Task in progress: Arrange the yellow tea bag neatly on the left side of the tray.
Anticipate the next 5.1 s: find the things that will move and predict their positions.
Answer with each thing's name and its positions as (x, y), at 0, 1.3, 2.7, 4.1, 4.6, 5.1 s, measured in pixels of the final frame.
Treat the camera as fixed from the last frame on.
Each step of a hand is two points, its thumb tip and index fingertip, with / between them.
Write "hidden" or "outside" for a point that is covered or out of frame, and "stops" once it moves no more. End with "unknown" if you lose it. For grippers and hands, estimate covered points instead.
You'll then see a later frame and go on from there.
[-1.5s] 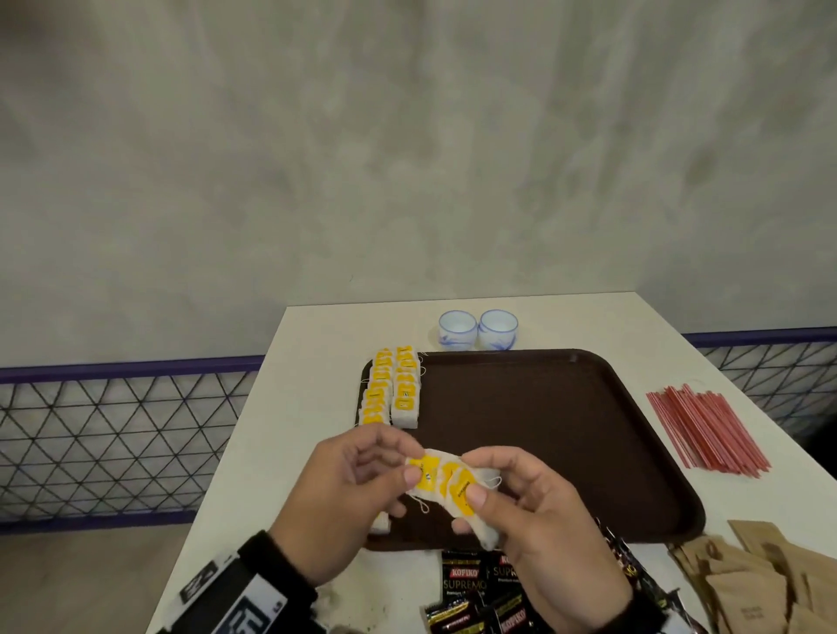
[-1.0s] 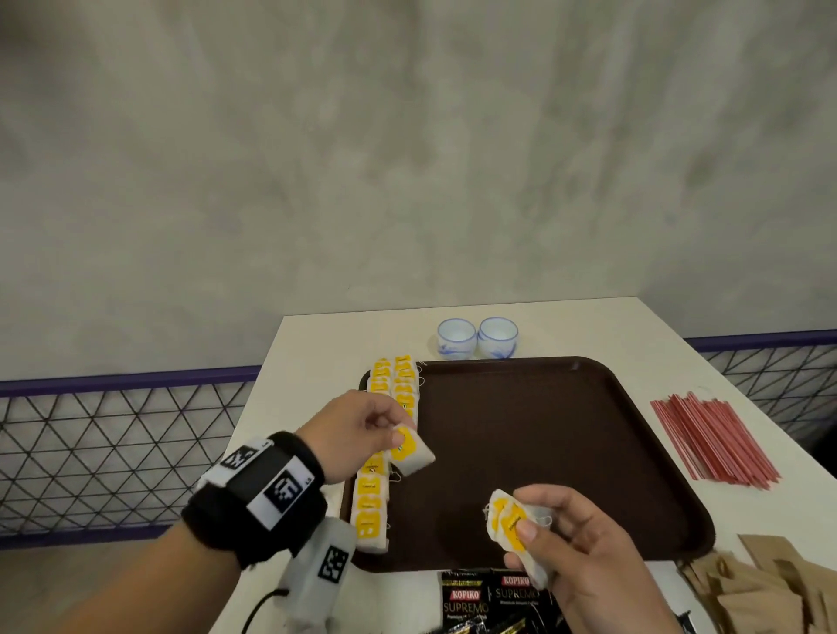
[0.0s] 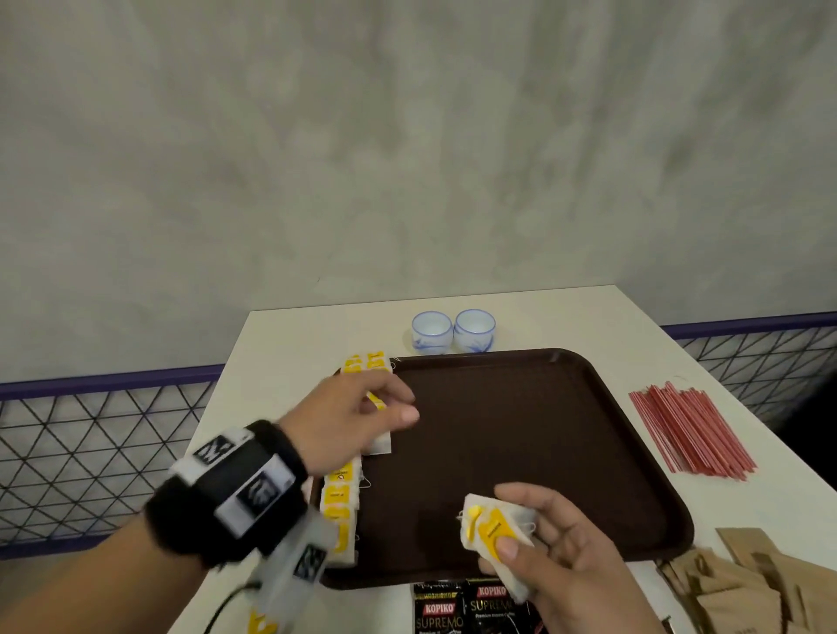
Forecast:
yellow-tagged tea bag: (479, 524) (371, 451) hidden hidden hidden hidden
yellow-tagged tea bag: (501, 540) (472, 550) (415, 498) (376, 445) stops
left hand: (416, 409)/(413, 400) (373, 452)/(372, 440) (413, 485)/(409, 479) outside outside outside/(277, 610)
right hand: (511, 629)/(480, 510) (443, 605)/(453, 528) (453, 555)/(457, 514) outside outside outside

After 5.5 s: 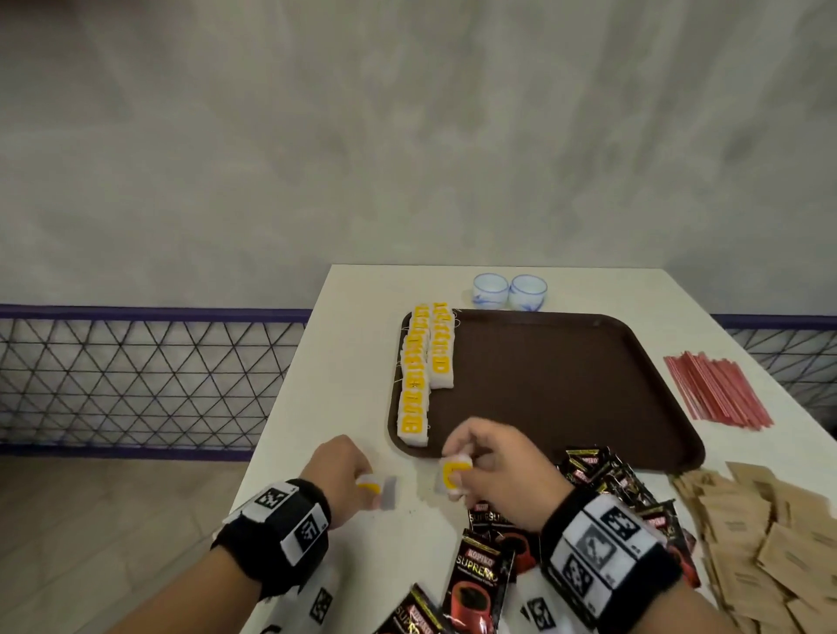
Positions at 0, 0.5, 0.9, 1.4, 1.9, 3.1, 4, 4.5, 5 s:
yellow-tagged tea bag: (454, 475) (450, 391) (441, 379) (447, 363) (447, 363) hidden hidden hidden hidden
yellow-tagged tea bag: (371, 484) (374, 470) (386, 477) (447, 387) (481, 382) (446, 355) (446, 355) hidden hidden
yellow-tagged tea bag: (378, 492) (385, 495) (393, 487) (439, 411) (438, 407) (435, 393) (449, 405) (441, 401) (442, 396)
left hand: (382, 491)/(369, 472) (381, 513)/(370, 495) (394, 498)/(383, 484) (448, 423)/(444, 410) (436, 414)/(435, 404) (426, 392)/(433, 354) (407, 375)/(410, 356) (378, 387)/(382, 372) (368, 402)/(370, 388)
right hand: (453, 479)/(447, 461) (456, 384)/(445, 379) (453, 370)/(439, 358) (437, 401)/(421, 385) (465, 386)/(474, 380) (438, 390)/(430, 379) (453, 402)/(450, 391) (444, 396)/(427, 358) (441, 398)/(439, 367)

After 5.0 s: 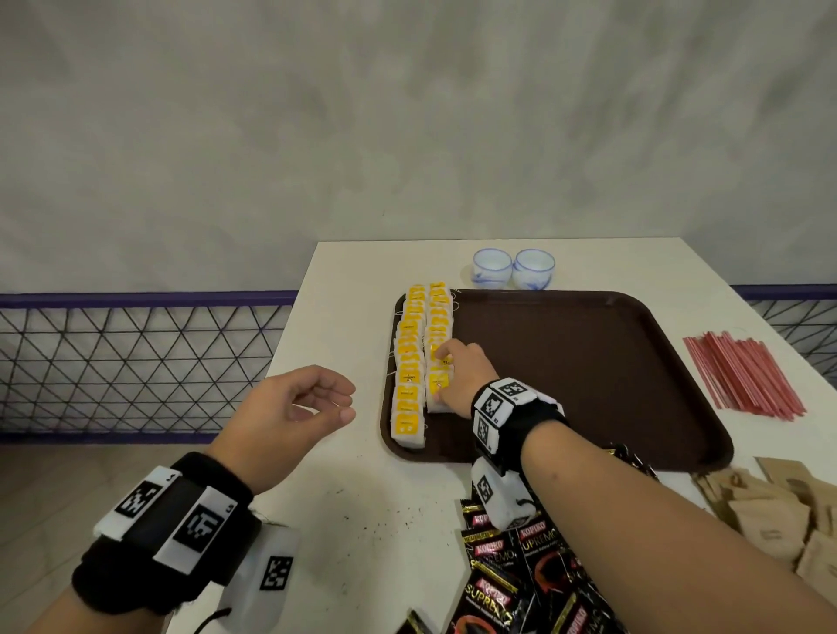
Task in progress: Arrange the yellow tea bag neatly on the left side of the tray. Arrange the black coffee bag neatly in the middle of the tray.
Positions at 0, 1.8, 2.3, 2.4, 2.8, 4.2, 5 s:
black coffee sachet: (413, 625) hidden hidden hidden hidden hidden (437, 379)

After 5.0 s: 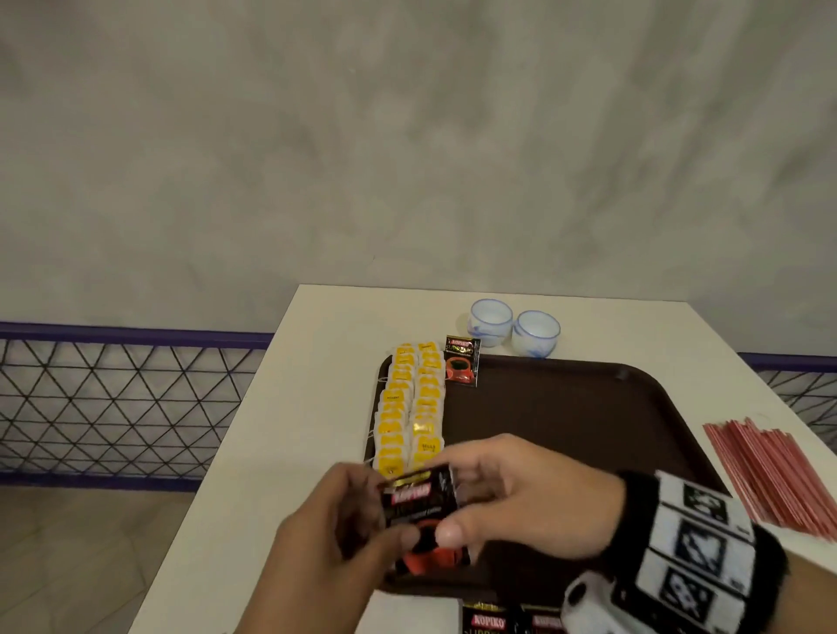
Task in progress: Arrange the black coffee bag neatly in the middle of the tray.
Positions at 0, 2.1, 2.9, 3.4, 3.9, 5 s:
black coffee sachet: (425, 520) (466, 366) (489, 382) (489, 382) hidden hidden
black coffee sachet: hidden hidden (529, 540) (549, 490) (469, 369) (470, 360)
black coffee sachet: hidden hidden outside outside hidden (520, 473)
black coffee sachet: hidden hidden outside outside hidden (450, 564)
left hand: (425, 549)/(395, 501) (471, 619)/(461, 613) (508, 605)/(479, 572) (541, 620)/(480, 549) (431, 569)/(444, 555) (490, 593)/(450, 518)
right hand: (431, 522)/(404, 491) (479, 356)/(490, 360) (566, 609)/(536, 550) (544, 492)/(520, 462) (467, 375)/(485, 373) (498, 477)/(488, 456)

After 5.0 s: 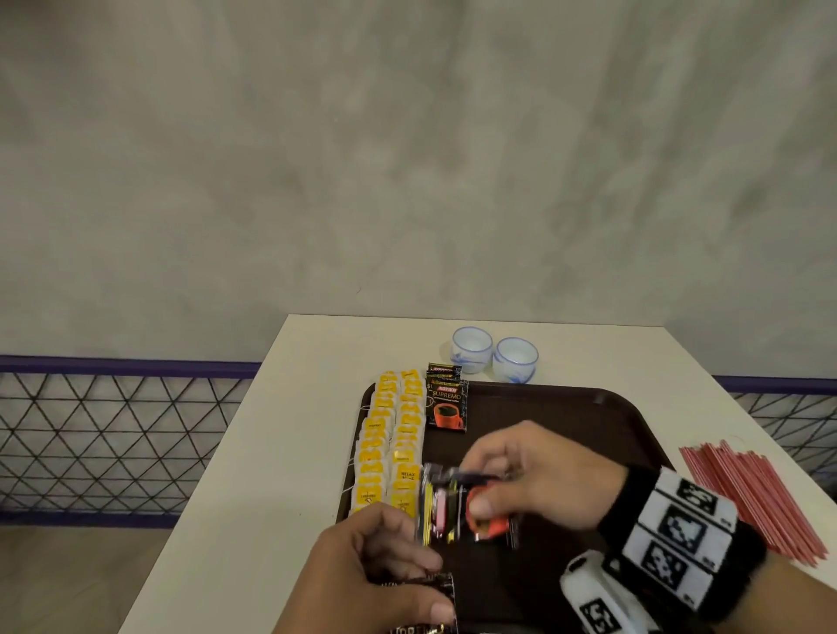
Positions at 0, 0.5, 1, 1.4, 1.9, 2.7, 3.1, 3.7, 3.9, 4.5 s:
black coffee sachet: (468, 507) (464, 413) (450, 422) (450, 410) (450, 410) (450, 410) (450, 410) hidden hidden hidden
black coffee sachet: (421, 604) (417, 609) (413, 613) (417, 589) (476, 454) (451, 441) (448, 438) (441, 437) (442, 439) (447, 452)
right hand: (470, 512)/(460, 491) (476, 411)/(477, 408) (456, 423)/(471, 427) (424, 557)/(411, 523) (480, 439)/(485, 425) (459, 428)/(470, 432) (453, 432)/(466, 432) (439, 427)/(453, 412) (443, 420)/(462, 405) outside

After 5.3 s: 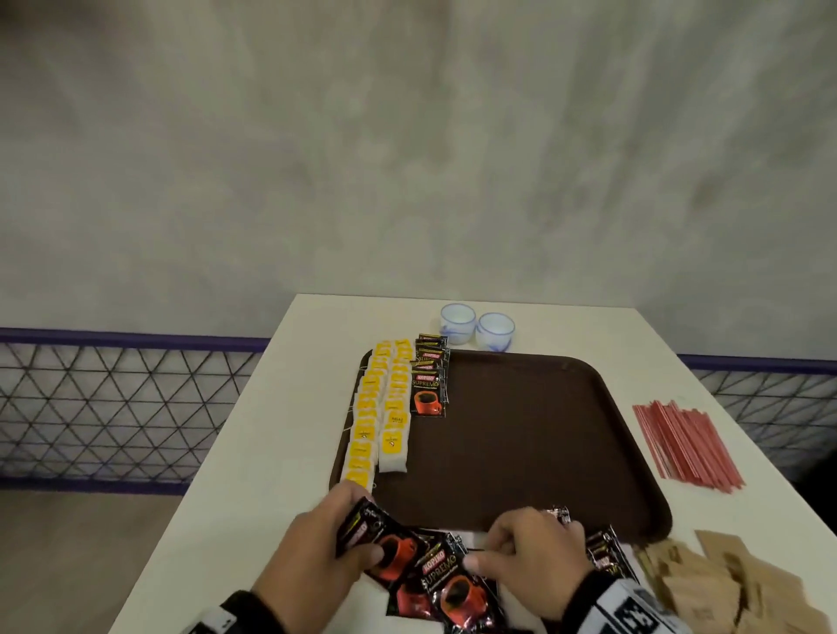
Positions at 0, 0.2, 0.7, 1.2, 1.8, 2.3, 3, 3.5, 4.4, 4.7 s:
black coffee sachet: (382, 543) (407, 450) (430, 400) (423, 402) hidden hidden hidden hidden hidden hidden
black coffee sachet: (452, 586) (446, 571) (474, 501) (451, 406) (426, 406) (425, 410) (425, 410) hidden hidden hidden
black coffee sachet: hidden hidden hidden hidden (453, 565) (454, 577) (460, 437) (431, 418) hidden hidden
black coffee sachet: hidden hidden hidden hidden hidden outside (402, 594) (389, 439) (432, 438) (430, 442)
black coffee sachet: (412, 595) (412, 595) (412, 595) (412, 595) (412, 595) (412, 595) (412, 595) (412, 595) (473, 587) (466, 581)
left hand: (371, 555)/(376, 524) (392, 443)/(414, 419) (426, 391)/(431, 366) (427, 367)/(423, 333) (397, 559)/(377, 559) outside/(395, 600) (400, 603)/(413, 539) (377, 424)/(390, 404) (433, 424)/(446, 390) (427, 440)/(453, 411)
right hand: (453, 555)/(490, 565) (439, 579)/(459, 546) (486, 507)/(500, 518) (465, 409)/(469, 402) (438, 401)/(451, 403) (440, 623)/(481, 588) (472, 443)/(474, 442) (438, 421)/(445, 415) (448, 562)/(485, 545) (447, 579)/(481, 551)

